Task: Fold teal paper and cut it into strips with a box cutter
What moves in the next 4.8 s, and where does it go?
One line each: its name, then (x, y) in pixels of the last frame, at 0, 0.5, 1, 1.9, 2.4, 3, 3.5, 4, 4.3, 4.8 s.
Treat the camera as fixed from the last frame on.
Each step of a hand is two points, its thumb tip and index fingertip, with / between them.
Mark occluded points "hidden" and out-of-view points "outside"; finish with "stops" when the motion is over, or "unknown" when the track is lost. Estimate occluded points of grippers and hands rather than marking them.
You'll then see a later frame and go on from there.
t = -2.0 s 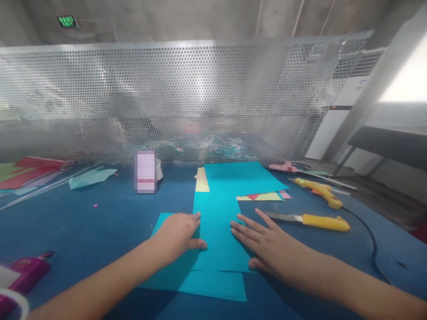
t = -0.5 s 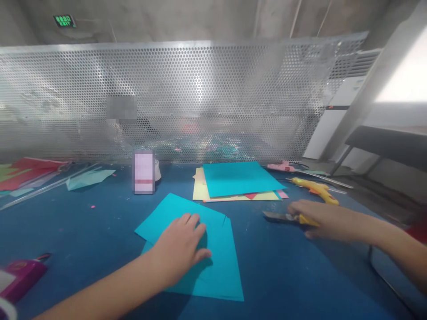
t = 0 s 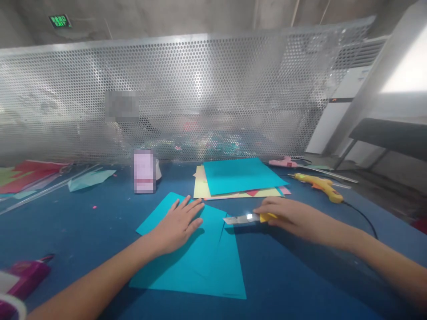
yellow box cutter: (262, 218) (260, 219) (255, 227) (249, 231) (242, 231) (240, 230) (242, 229) (233, 229) (234, 224) (228, 219)
right hand: (269, 219)/(256, 217) (268, 220)/(251, 217) (262, 228)/(245, 226) (258, 239)/(244, 232) (256, 236)/(244, 232) (257, 239)/(245, 233) (260, 234)/(249, 233) (246, 234)/(233, 229) (247, 229)/(236, 224) (241, 223)/(231, 219)

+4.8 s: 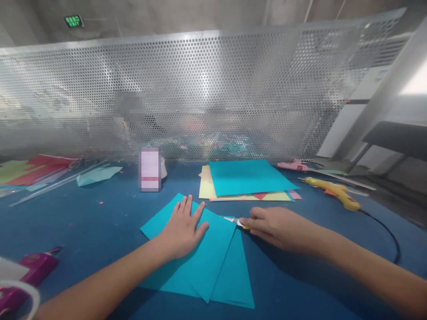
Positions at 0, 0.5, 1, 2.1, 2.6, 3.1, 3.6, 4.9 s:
teal paper sheet: (195, 238) (200, 244) (205, 250) (204, 253) (205, 254) (206, 255) (206, 254) (194, 239)
yellow box cutter: (245, 226) (234, 219) (242, 226) (240, 226) (231, 220) (223, 217) (205, 205) (293, 212)
right hand: (252, 228)/(240, 223) (239, 219)/(229, 217) (255, 235)/(238, 231) (255, 236)/(240, 232) (232, 226)/(223, 223) (225, 222)/(220, 219) (208, 212)/(206, 209) (260, 192)/(252, 178)

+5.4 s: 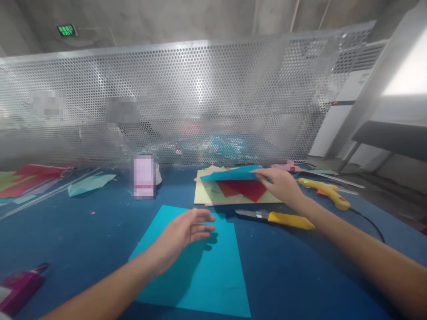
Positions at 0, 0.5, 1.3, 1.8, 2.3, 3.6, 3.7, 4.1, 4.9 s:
teal paper sheet: (235, 174) (238, 223) (217, 232) (212, 218) (213, 213) (217, 205) (217, 205) (211, 212) (201, 235)
left hand: (197, 208)/(210, 213) (176, 192)/(189, 195) (175, 200)/(175, 188) (186, 198)/(191, 195) (190, 201)/(185, 192) (196, 206)/(185, 209) (197, 206)/(187, 209) (189, 210)/(191, 206) (176, 224)/(182, 227)
right hand: (257, 175)/(248, 176) (240, 197)/(239, 196) (246, 217)/(241, 215) (235, 196)/(234, 196) (237, 181)/(234, 176) (222, 209)/(227, 185) (222, 209)/(227, 185) (223, 204)/(232, 175) (218, 245)/(207, 238)

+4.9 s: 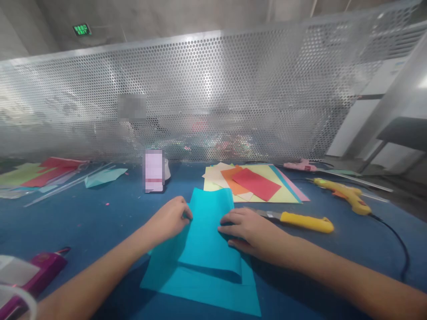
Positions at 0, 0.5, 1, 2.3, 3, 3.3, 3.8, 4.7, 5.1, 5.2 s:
teal paper sheet: (211, 231) (213, 231) (212, 232) (211, 231) (208, 226) (208, 225) (208, 224) (208, 223) (211, 229) (211, 230)
left hand: (186, 219)/(191, 222) (201, 235)/(204, 226) (205, 250)/(205, 224) (207, 257)/(207, 227) (205, 269)/(241, 270) (207, 270)/(241, 273) (206, 269)/(241, 271) (201, 266)/(226, 251) (203, 272)/(221, 252) (203, 271)/(217, 254)
right hand: (228, 242)/(217, 234) (234, 257)/(221, 238) (232, 257)/(213, 231) (233, 258)/(214, 232) (232, 245)/(217, 223) (235, 219)/(229, 212) (231, 216)/(233, 206) (232, 205)/(232, 202) (233, 253)/(239, 248) (235, 266)/(241, 258)

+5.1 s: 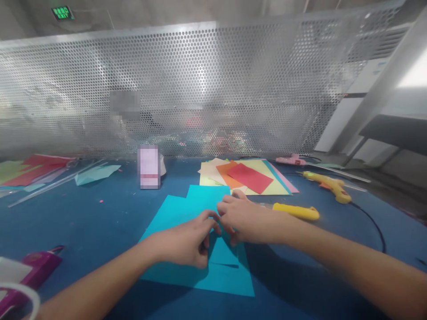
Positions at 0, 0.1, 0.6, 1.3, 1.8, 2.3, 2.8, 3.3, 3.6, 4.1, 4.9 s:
teal paper sheet: (208, 220) (209, 221) (210, 228) (197, 242) (198, 239) (198, 239) (198, 239) stops
yellow box cutter: (284, 210) (284, 210) (284, 210) (278, 209) (271, 231) (274, 233) (270, 232) (256, 246) (256, 244) (258, 240) (251, 233)
left hand: (202, 260)/(218, 241) (202, 259)/(215, 243) (200, 256)/(221, 243) (207, 236)/(206, 211) (206, 223)/(207, 205) unknown
right hand: (230, 241)/(235, 236) (232, 252)/(237, 245) (240, 278)/(245, 267) (290, 217)/(274, 211) (291, 231)/(272, 234) (295, 236)/(274, 236) (286, 237)/(270, 235) (269, 251)/(244, 242) (269, 253)/(245, 239) (278, 248)/(249, 240) (269, 237)/(241, 233)

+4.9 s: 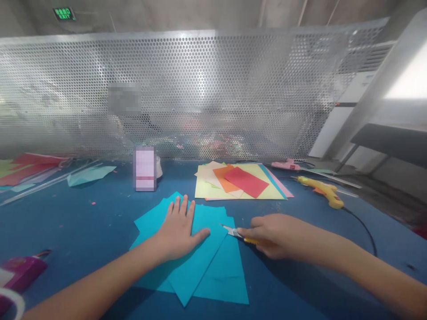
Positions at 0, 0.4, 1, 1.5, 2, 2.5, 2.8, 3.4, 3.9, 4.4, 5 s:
yellow box cutter: (246, 238) (240, 234) (243, 235) (233, 232) (231, 230) (221, 221) (216, 217) (202, 207) (196, 202) (195, 201) (233, 185)
right hand: (263, 242)/(236, 238) (254, 236)/(230, 232) (258, 234)/(232, 232) (241, 234)/(224, 228) (237, 232)/(225, 226) (228, 223)/(218, 218) (223, 219)/(211, 213) (208, 210)/(200, 205) (200, 204)/(194, 201) (199, 201)/(193, 197) (235, 193)/(228, 186)

